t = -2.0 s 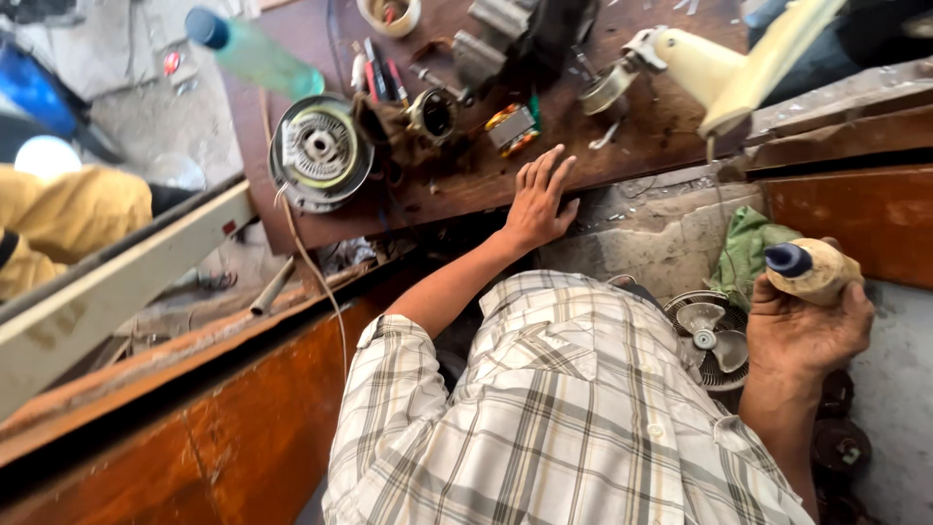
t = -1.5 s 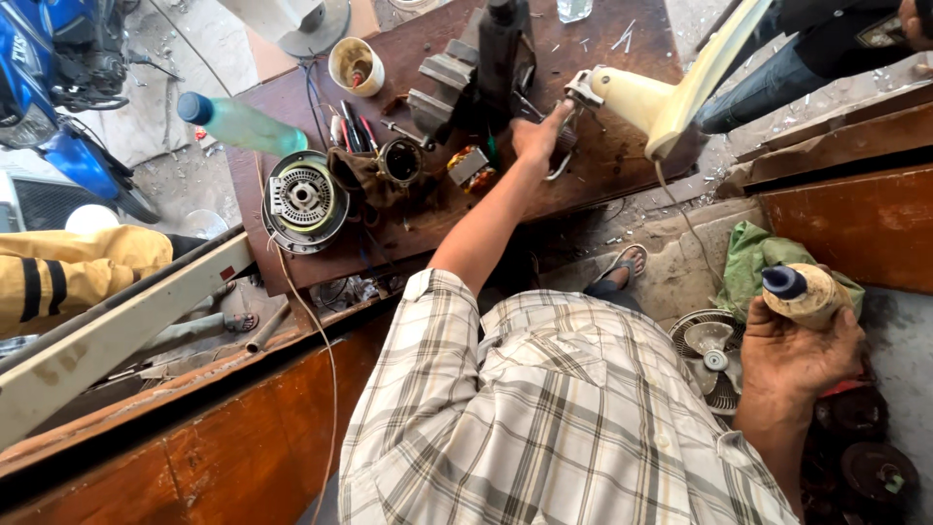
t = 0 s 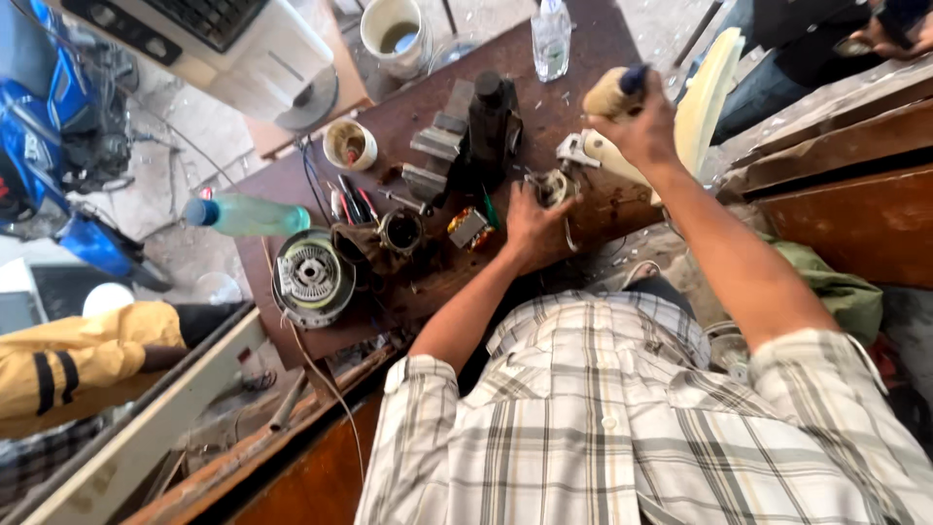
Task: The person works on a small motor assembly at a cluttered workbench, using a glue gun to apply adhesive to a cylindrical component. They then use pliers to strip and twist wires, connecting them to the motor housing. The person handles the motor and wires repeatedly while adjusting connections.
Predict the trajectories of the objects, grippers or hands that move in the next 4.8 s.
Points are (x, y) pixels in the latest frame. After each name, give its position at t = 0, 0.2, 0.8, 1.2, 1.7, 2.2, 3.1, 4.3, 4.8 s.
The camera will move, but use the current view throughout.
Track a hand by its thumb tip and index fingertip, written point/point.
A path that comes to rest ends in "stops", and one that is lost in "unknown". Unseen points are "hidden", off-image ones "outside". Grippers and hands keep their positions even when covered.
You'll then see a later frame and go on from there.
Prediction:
beige squeeze bottle with blue nozzle: (614, 95) (579, 79) (555, 106) (555, 106) (555, 106) (555, 106) (555, 106) (590, 98) (591, 98)
round metal motor housing with rotor: (551, 190) (552, 193) (569, 206) (563, 208) (538, 223) (544, 222) (532, 223) (532, 222) (525, 211)
left hand: (579, 204)/(538, 189) (580, 207)/(543, 194) (556, 198)/(569, 213) (536, 195)/(562, 203) (512, 202)/(541, 205) (519, 205)/(545, 203) (511, 207)/(539, 208) (504, 201)/(532, 200) (496, 194)/(531, 197)
right hand: (589, 119)/(628, 78) (571, 109)/(594, 69) (573, 227)/(585, 193) (568, 225)/(571, 191) (541, 240)/(542, 208) (544, 232)/(558, 208) (544, 219)/(557, 192) (562, 102)/(620, 61) (587, 120)/(593, 76)

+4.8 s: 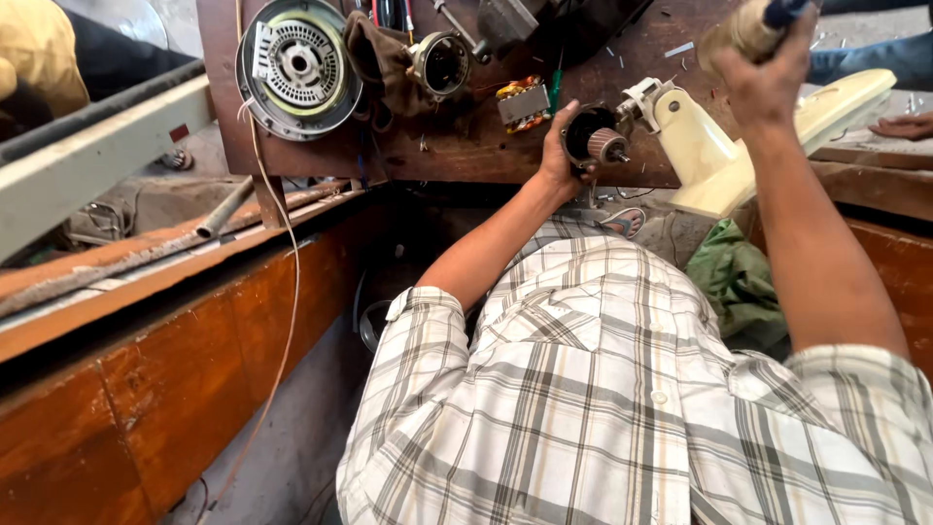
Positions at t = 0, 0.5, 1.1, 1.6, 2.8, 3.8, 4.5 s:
beige squeeze bottle with blue nozzle: (748, 32) (714, 122) (679, 121) (676, 121) (697, 112) (717, 92) (724, 42)
round metal motor housing with rotor: (593, 139) (620, 142) (625, 139) (626, 138) (629, 133) (601, 125) (586, 132)
left hand: (572, 102)/(607, 124) (600, 104)/(629, 125) (607, 102)/(637, 127) (609, 99)/(635, 130) (607, 98)/(634, 129) (576, 119)/(623, 125) (568, 128)/(610, 136)
right hand: (726, 59)/(772, 3) (719, 154)/(727, 95) (687, 155)/(688, 91) (685, 153)/(686, 93) (713, 142)/(715, 82) (723, 128)/(733, 54) (698, 78)/(751, 18)

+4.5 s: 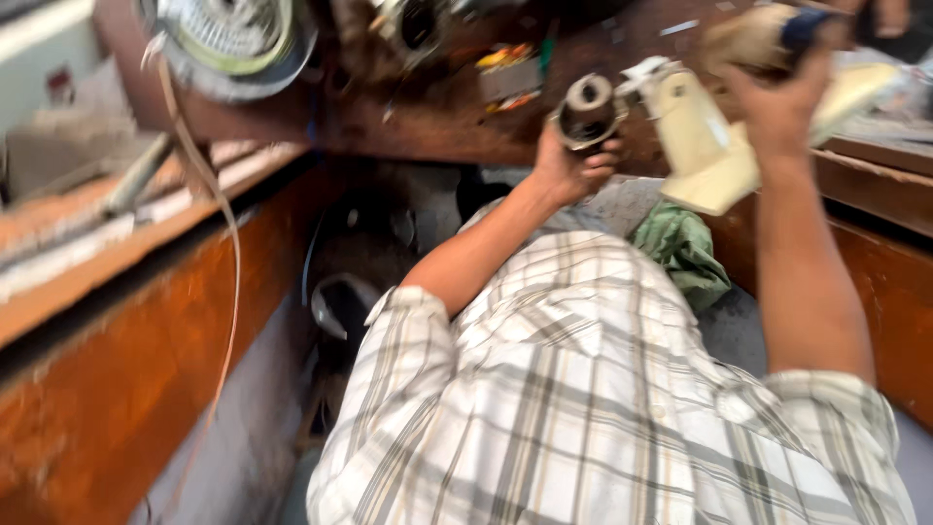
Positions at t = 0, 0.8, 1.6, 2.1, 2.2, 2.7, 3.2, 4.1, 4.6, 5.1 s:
beige squeeze bottle with blue nozzle: (761, 41) (666, 30) stops
cream plastic fan stand: (714, 153) (718, 166) (671, 175) (683, 173) (684, 167) (685, 196) (677, 182) (707, 121) (750, 162) (709, 157)
round metal motor housing with rotor: (588, 114) (598, 133) (537, 140) (563, 129) stops
left hand: (569, 106)/(615, 124) (594, 116)/(631, 153) (532, 138)/(566, 169) (508, 152)/(553, 183) (512, 157)/(535, 178) (565, 15)/outside outside outside outside (548, 45)/outside
right hand: (720, 75)/(792, 17) (753, 146)/(851, 125) (666, 198)/(751, 182) (672, 193)/(767, 178) (675, 192)/(768, 181) (680, 211)/(758, 211) (681, 198)/(740, 195) (690, 145)/(743, 145) (712, 168)/(773, 168) (683, 139)/(764, 147)

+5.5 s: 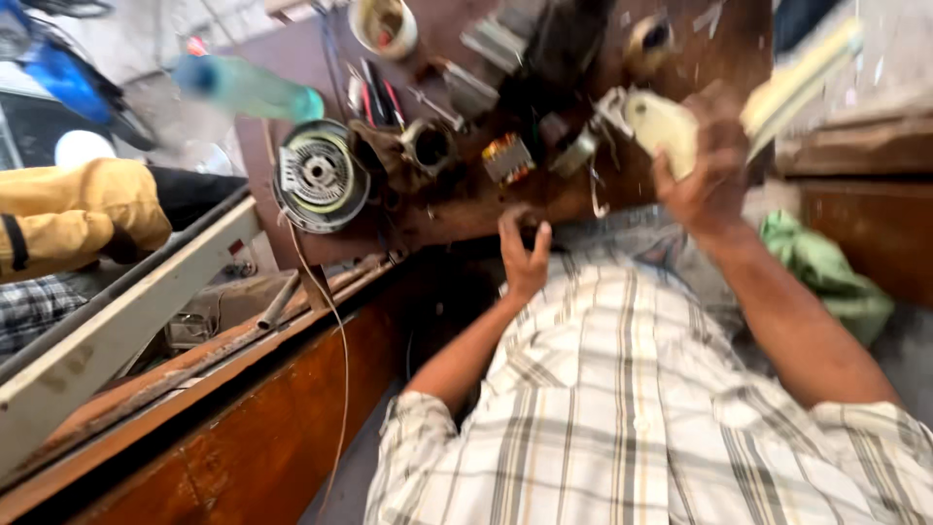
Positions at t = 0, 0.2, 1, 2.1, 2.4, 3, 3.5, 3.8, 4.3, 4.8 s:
cream plastic fan stand: (729, 124) (700, 139) (700, 139) (720, 104) (713, 100) (741, 85) stops
round metal motor housing with rotor: (573, 150) (573, 150) (579, 134) (565, 118) (570, 150) (576, 145) (580, 149) (587, 154) (604, 132) (596, 137)
left hand: (545, 219)/(525, 201) (551, 214)/(535, 201) (566, 165)/(579, 155) (570, 150)/(544, 113) (580, 171)/(558, 136) (584, 174)/(564, 140) (586, 174)/(564, 137) (593, 178)/(574, 145) (563, 146)/(601, 143) (584, 125)/(608, 122)
right hand: (663, 150)/(699, 106) (572, 168)/(565, 121) (585, 160)/(586, 144) (717, 142)/(794, 92) (723, 129)/(778, 69) (583, 180)/(580, 136) (589, 184)/(591, 146) (582, 180)/(603, 143) (611, 164)/(633, 122) (634, 149)/(647, 126)

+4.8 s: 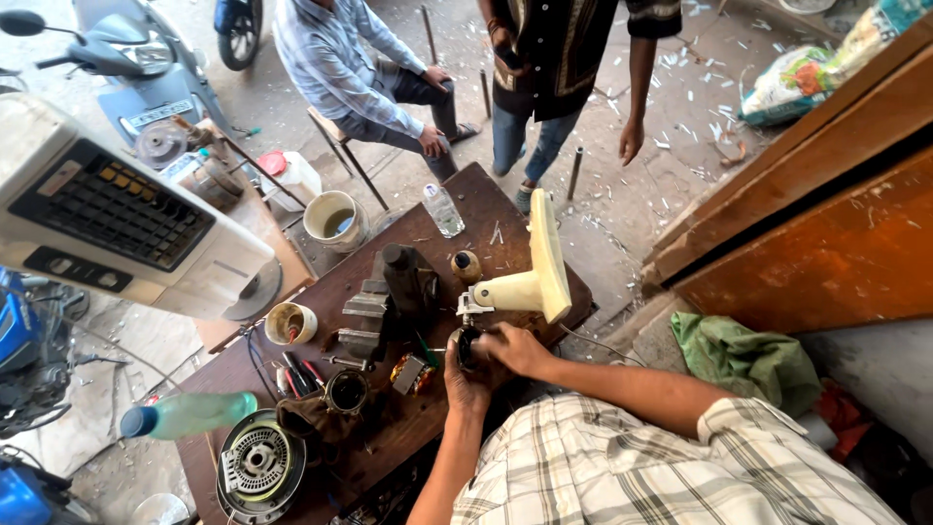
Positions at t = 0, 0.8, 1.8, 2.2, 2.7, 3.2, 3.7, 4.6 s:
right hand: (486, 344)/(490, 326) (476, 341)/(483, 326) (474, 356)/(461, 332) (475, 360)/(463, 333) (470, 345)/(477, 320) (473, 339)/(482, 323) (472, 353)/(475, 328) (479, 360)/(474, 331)

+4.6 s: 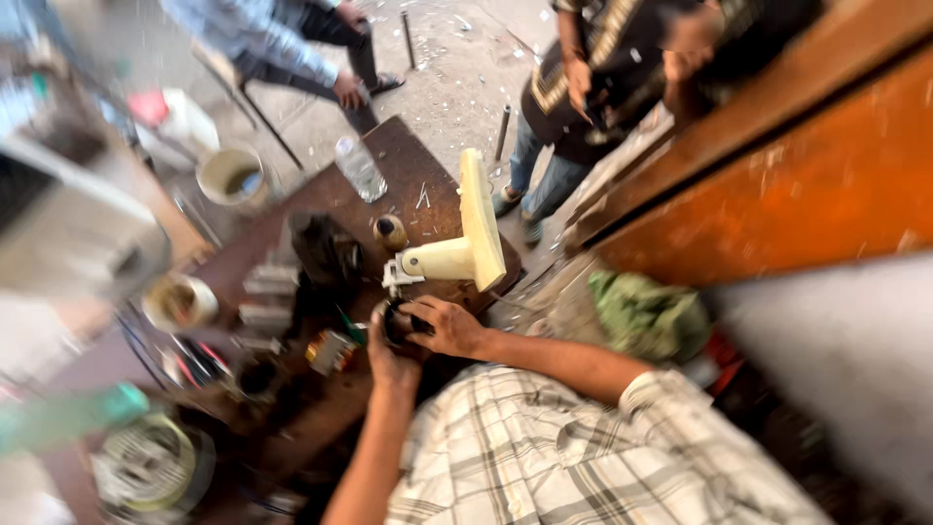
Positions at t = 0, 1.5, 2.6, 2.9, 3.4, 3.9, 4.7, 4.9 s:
right hand: (410, 335)/(401, 304) (418, 304)/(426, 300) (413, 309)/(430, 306) (412, 316)/(420, 296) (417, 314)/(424, 307) (414, 305)/(434, 322) (411, 330)/(403, 300) (408, 323)/(402, 298)

